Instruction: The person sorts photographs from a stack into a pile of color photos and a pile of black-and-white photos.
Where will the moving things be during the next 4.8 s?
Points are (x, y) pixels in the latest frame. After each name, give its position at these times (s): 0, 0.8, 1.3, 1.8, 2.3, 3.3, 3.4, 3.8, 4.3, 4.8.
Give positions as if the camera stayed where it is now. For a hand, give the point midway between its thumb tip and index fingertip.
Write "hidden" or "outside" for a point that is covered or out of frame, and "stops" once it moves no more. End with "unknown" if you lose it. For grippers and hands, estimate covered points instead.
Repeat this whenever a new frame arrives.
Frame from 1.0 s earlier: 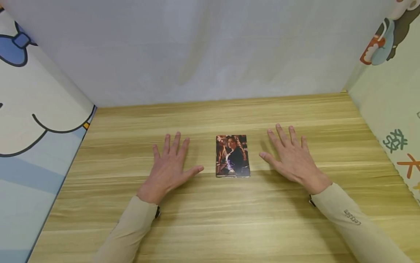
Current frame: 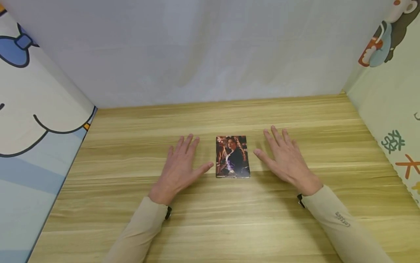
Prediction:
color photo of woman in dark jacket: (232, 156) (232, 156) (232, 156) (232, 157) (232, 156) (231, 152) (230, 151) (227, 151) (222, 149) (214, 149)
left hand: (202, 149) (212, 148) (216, 150) (218, 151) (219, 152) (215, 151) (214, 151) (207, 147) (203, 150) (195, 151)
right hand: (256, 139) (249, 140) (245, 142) (241, 150) (238, 154) (240, 146) (239, 146) (237, 145) (232, 145) (225, 146)

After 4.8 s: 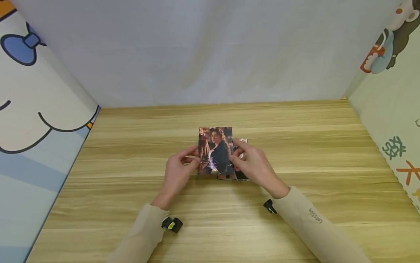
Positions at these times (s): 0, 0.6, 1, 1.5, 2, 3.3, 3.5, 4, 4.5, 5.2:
color photo of woman in dark jacket: (216, 150) (207, 151) (201, 151) (196, 151) (192, 153) (189, 161) stops
left hand: (197, 152) (190, 151) (184, 152) (179, 152) (174, 154) (173, 160) (174, 161) (174, 163) (174, 163) (174, 157)
right hand: (227, 148) (219, 147) (214, 148) (207, 148) (204, 150) (201, 156) (201, 157) (201, 159) (201, 166) (201, 158)

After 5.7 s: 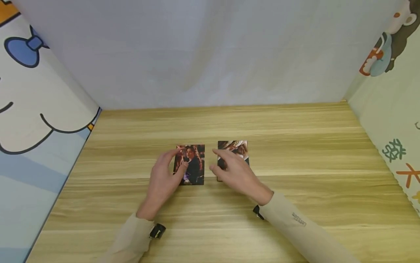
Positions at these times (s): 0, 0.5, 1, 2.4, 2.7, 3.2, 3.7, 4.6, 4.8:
color photo of woman in hat: (236, 151) (236, 151) (236, 151) (236, 151) (237, 161) (236, 161) (235, 160) stops
left hand: (182, 155) (200, 155) (212, 156) (220, 159) (222, 160) (223, 161) (224, 161) (216, 154) (215, 154)
right hand: (209, 156) (224, 156) (235, 155) (239, 159) (238, 159) (238, 159) (238, 157) (243, 154) (244, 153)

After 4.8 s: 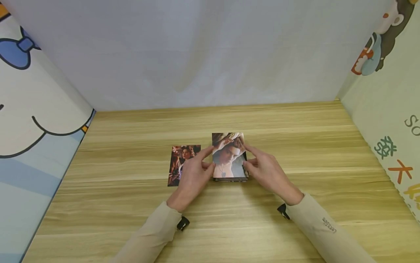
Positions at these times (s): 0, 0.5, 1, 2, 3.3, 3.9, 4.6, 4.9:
color photo of woman in hat: (229, 155) (227, 153) (222, 150) (209, 148) (193, 151) (187, 155) (183, 158) (183, 159)
left hand: (211, 154) (208, 153) (201, 150) (190, 152) (176, 156) (171, 157) (167, 159) (167, 159)
right hand: (239, 153) (239, 151) (236, 147) (222, 149) (208, 151) (201, 152) (197, 155) (196, 156)

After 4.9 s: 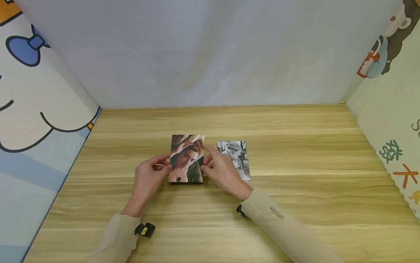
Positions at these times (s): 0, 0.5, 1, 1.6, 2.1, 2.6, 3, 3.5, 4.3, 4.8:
left hand: (171, 158) (171, 160) (171, 160) (172, 162) (172, 164) (173, 164) (173, 165) (173, 162) (176, 155) (192, 157)
right hand: (200, 155) (199, 155) (200, 156) (200, 157) (200, 159) (199, 162) (200, 167) (200, 160) (210, 149) (223, 148)

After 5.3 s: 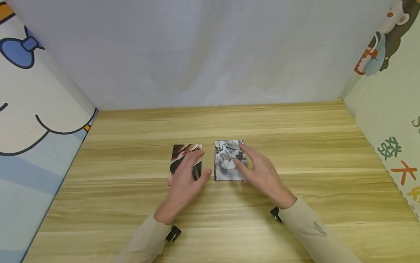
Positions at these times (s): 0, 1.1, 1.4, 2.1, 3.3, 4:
black-and-white portrait photo: (230, 160) (230, 160) (233, 158) (232, 159) (236, 155) (242, 153)
left hand: (205, 159) (218, 161) (218, 161) (219, 163) (216, 158) (221, 156)
right hand: (233, 151) (240, 157) (239, 158) (238, 160) (243, 158) (252, 154)

